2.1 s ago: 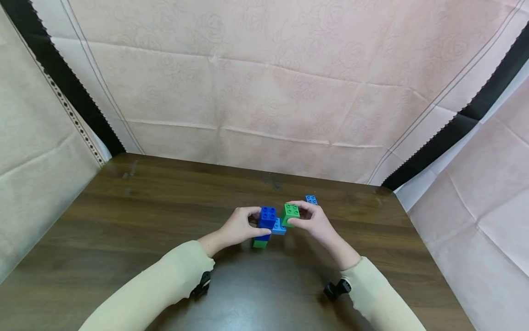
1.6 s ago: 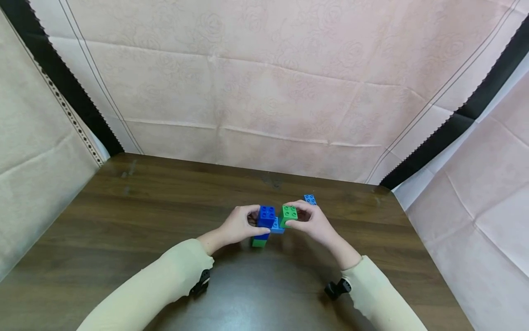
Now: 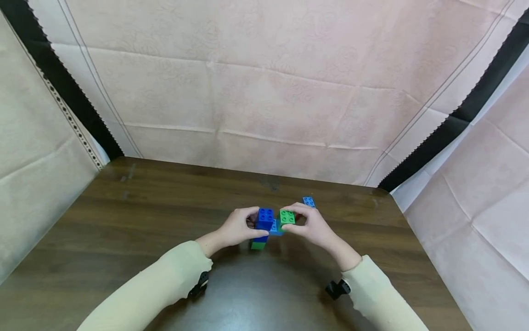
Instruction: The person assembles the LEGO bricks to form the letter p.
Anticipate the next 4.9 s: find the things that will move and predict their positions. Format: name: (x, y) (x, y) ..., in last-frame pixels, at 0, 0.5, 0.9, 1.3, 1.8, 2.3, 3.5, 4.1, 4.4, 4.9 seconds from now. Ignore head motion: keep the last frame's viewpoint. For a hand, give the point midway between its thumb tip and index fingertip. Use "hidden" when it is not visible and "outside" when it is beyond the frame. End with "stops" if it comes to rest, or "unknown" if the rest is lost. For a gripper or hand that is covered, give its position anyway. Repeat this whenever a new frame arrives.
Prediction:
long light blue LEGO brick: (309, 202) (309, 202) (309, 202) (308, 205) (309, 205) (316, 199) (298, 195) (283, 200) (277, 208) (274, 209)
right hand: (279, 219) (307, 194) (312, 198) (309, 203) (310, 206) (316, 200) (299, 195) (285, 201) (278, 207) (275, 209)

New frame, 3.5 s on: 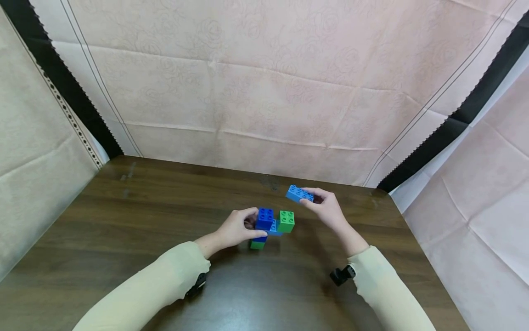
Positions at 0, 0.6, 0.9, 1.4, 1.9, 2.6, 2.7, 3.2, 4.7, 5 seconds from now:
long light blue LEGO brick: (300, 195) (285, 200) (278, 207) (276, 209) (276, 210) stops
right hand: (299, 195) (285, 200) (278, 207) (275, 209) (274, 211) stops

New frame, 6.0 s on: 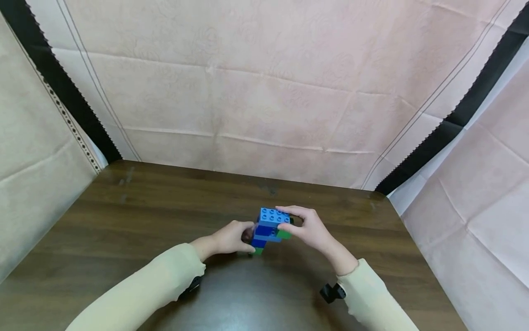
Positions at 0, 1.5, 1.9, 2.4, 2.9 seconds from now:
green sloped LEGO brick: (283, 234) (286, 204) (284, 206) (281, 209) (279, 211)
long light blue LEGO brick: (274, 217) (276, 189) (273, 193) (270, 196) (268, 199)
blue and green LEGO stack: (263, 236) (267, 219) (266, 221) (264, 223) (263, 225)
left hand: (256, 243) (260, 232) (259, 237) stops
right hand: (274, 217) (283, 190) (281, 195) (279, 198) (278, 201)

